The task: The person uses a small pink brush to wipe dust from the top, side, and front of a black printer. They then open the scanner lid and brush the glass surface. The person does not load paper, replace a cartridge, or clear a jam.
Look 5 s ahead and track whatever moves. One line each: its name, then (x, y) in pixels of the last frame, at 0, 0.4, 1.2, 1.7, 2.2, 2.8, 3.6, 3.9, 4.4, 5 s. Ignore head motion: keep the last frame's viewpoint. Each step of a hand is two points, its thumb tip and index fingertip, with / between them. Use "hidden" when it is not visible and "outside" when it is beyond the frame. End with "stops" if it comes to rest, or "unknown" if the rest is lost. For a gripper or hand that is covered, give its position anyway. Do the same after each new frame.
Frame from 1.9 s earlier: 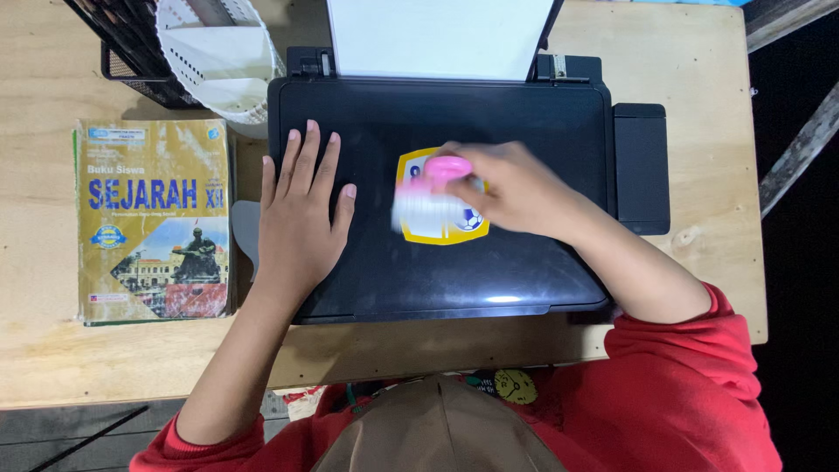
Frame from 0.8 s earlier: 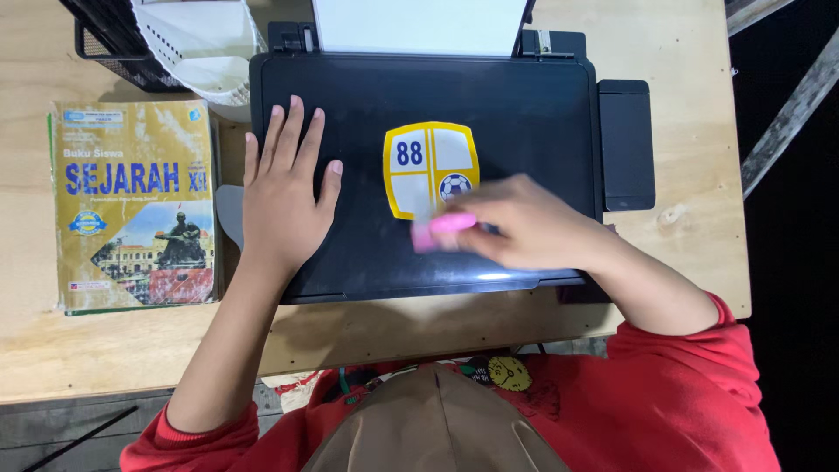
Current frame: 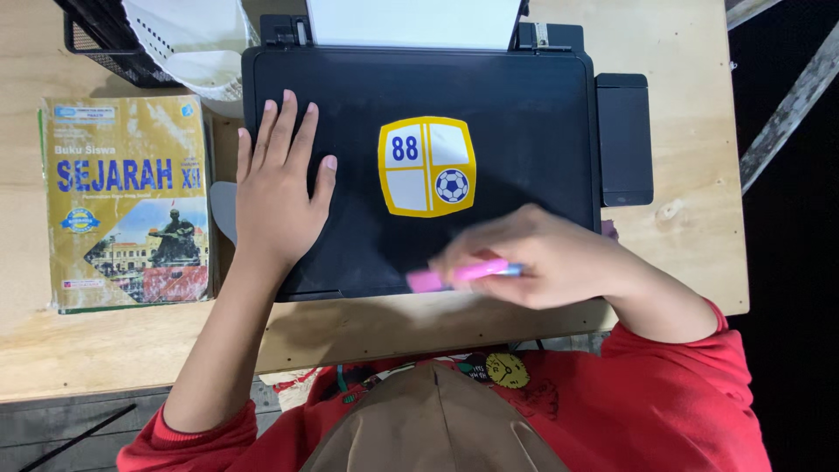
small pink brush with white bristles: (452, 274) (415, 242) (396, 158) (395, 111) (369, 154) (332, 108) (296, 100) (277, 93) (282, 164) (263, 214)
left hand: (329, 160)/(311, 110) (331, 161)/(313, 111) (287, 147)/(290, 111) (254, 146)/(247, 102) (207, 144)/(216, 97) (203, 147)/(223, 102) (182, 158)/(204, 103) (176, 160)/(207, 103) (167, 169)/(187, 108) (162, 222)/(177, 157)
right hand: (457, 284)/(443, 276) (430, 249)/(417, 250) (417, 176)/(400, 164) (420, 136)/(393, 121) (396, 168)/(366, 173) (352, 127)/(321, 115) (310, 119)/(276, 113) (300, 110)/(266, 95) (296, 191)/(265, 181) (285, 211)/(244, 219)

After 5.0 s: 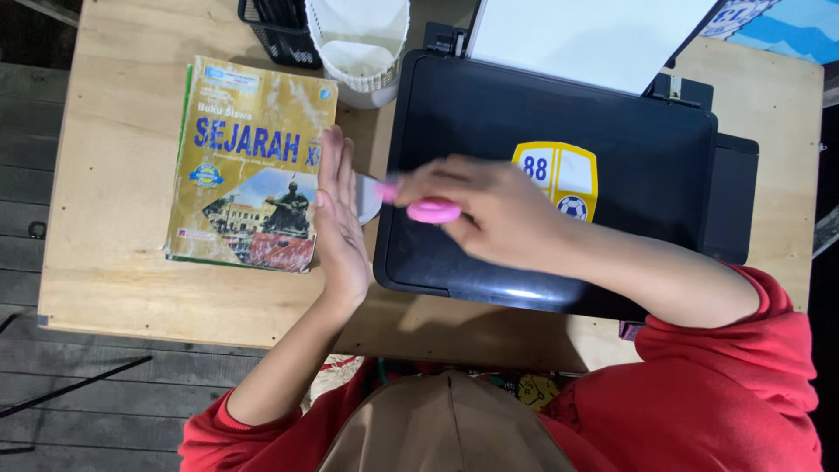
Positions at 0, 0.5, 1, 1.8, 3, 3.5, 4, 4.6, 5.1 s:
small pink brush with white bristles: (412, 201) (420, 216) (451, 203) (438, 222) (513, 219) (550, 288) (615, 259) (643, 306) (723, 270)
left hand: (320, 191)/(330, 133) (337, 205)/(340, 140) (362, 224)/(352, 144) (359, 226)/(356, 148) (455, 245)/(444, 181) (503, 250)/(498, 186) (558, 263)/(562, 201) (608, 271)/(614, 208) (650, 282)/(666, 222)
right hand: (429, 202)/(396, 202) (437, 237)/(411, 232) (468, 210)/(440, 197) (443, 237)/(424, 227) (530, 243)/(498, 222) (561, 300)/(530, 289) (619, 273)/(610, 262) (650, 320)/(618, 312) (722, 286)/(715, 268)

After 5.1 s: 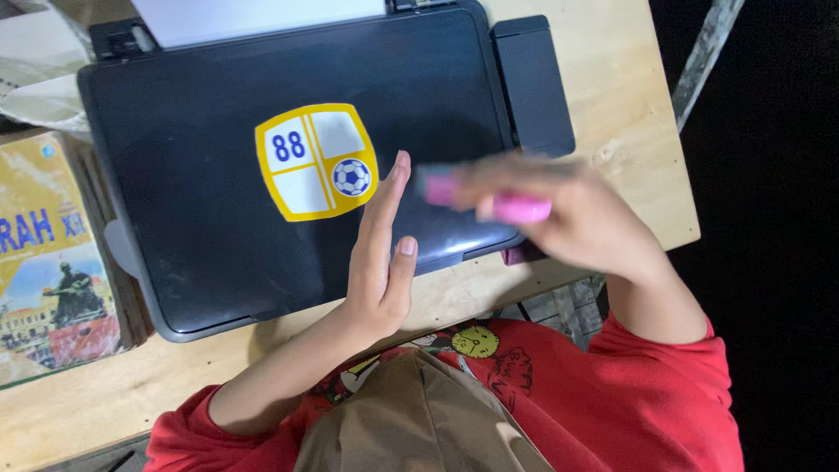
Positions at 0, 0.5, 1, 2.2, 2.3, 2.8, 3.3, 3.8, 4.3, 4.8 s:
small pink brush with white bristles: (480, 195) (498, 208) (541, 211) (450, 210) (431, 242) (335, 259) (267, 262) (233, 347) (231, 331) (246, 327)
left hand: (410, 236)/(398, 168) (454, 226)/(446, 160) (471, 223)/(468, 157) (382, 247)/(362, 177) (346, 255)/(324, 184) (146, 304)/(83, 250) (87, 331)/(64, 258) (71, 340)/(79, 245) (73, 347)/(111, 248) (69, 371)/(99, 272)
right hand: (488, 210)/(469, 197) (526, 220)/(488, 221) (541, 226)/(523, 217) (467, 236)/(442, 215) (458, 258)/(422, 253) (351, 263)/(320, 263) (291, 276)/(252, 265) (250, 354)/(204, 366) (256, 337)/(227, 334) (271, 333)/(234, 335)

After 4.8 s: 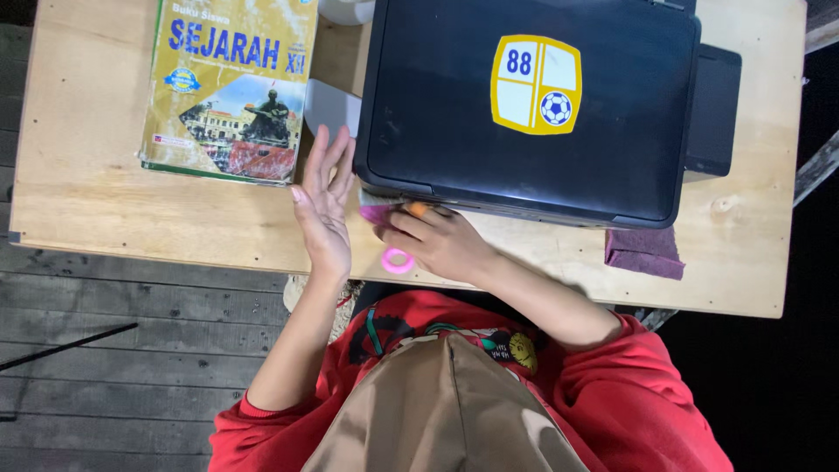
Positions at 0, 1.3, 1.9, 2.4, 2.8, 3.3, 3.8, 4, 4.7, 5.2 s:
small pink brush with white bristles: (389, 231) (434, 238) (459, 246) (479, 262) (522, 280) (565, 257) (558, 267) (585, 277) (581, 289) (621, 275)
left hand: (290, 190)/(322, 130) (385, 206)/(415, 162) (386, 203)/(422, 170) (414, 209)/(445, 175) (438, 213)/(466, 183) (452, 212)/(478, 186) (502, 225)/(527, 206) (503, 223)/(528, 202) (502, 218)/(525, 200) (506, 217)/(526, 201)
right hand: (405, 246)/(380, 233) (447, 257)/(425, 235) (470, 259)/(447, 239) (485, 280)/(463, 260) (517, 295)/(514, 282) (554, 277)/(554, 264) (557, 283)/(545, 260) (577, 292)/(579, 281) (583, 312)/(578, 291) (612, 304)/(613, 285)

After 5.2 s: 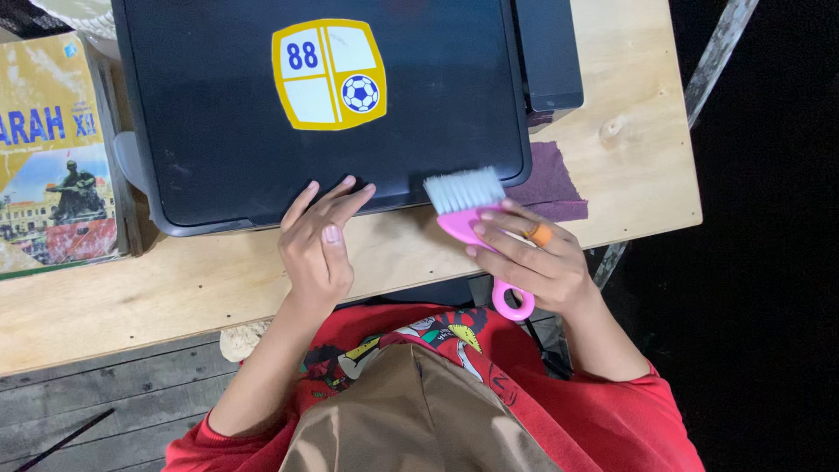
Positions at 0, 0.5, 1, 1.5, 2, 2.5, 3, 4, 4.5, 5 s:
small pink brush with white bristles: (482, 239) (508, 221) (492, 221) (495, 246) (532, 243) (607, 184) (588, 171) (572, 40) (546, 35) outside
left hand: (331, 218)/(368, 192) (394, 212)/(422, 187) (436, 208)/(458, 188) (429, 203)/(456, 184) (426, 204)/(454, 185) (454, 208)/(476, 179) (522, 196)/(532, 158) (529, 198)/(530, 146) stops
right hand: (485, 270)/(474, 252) (507, 231)/(499, 221) (502, 236)/(475, 215) (501, 270)/(483, 242) (528, 255)/(521, 241) (606, 191)/(616, 181) (603, 175)/(613, 166) (564, 49)/(568, 36) (551, 34)/(549, 22) outside

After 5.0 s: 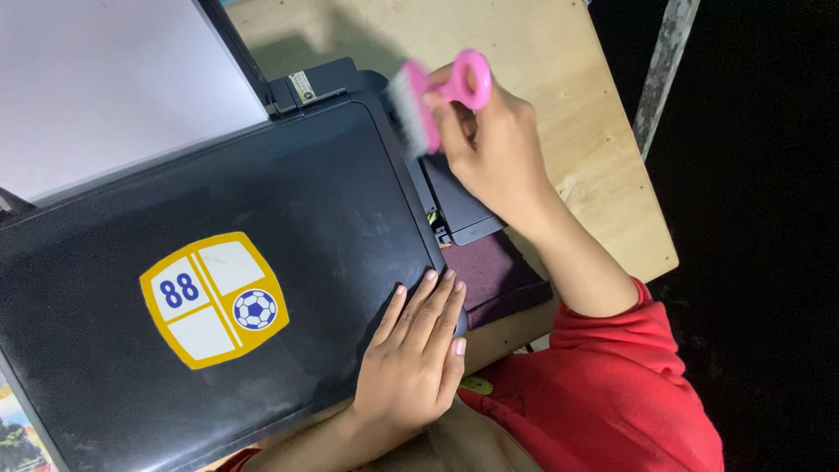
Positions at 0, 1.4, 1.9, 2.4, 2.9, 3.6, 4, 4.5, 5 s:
small pink brush with white bristles: (434, 100) (451, 159) (462, 195) (485, 249) (472, 179) (474, 150) (457, 173) (472, 214) (512, 218)
right hand: (433, 100)/(436, 87) (465, 182)/(446, 170) (482, 200)/(469, 201) (496, 246)/(485, 250) (489, 200)/(476, 193) (483, 192)/(470, 173) (478, 208)/(457, 198) (491, 232)/(467, 231) (525, 252)/(509, 244)

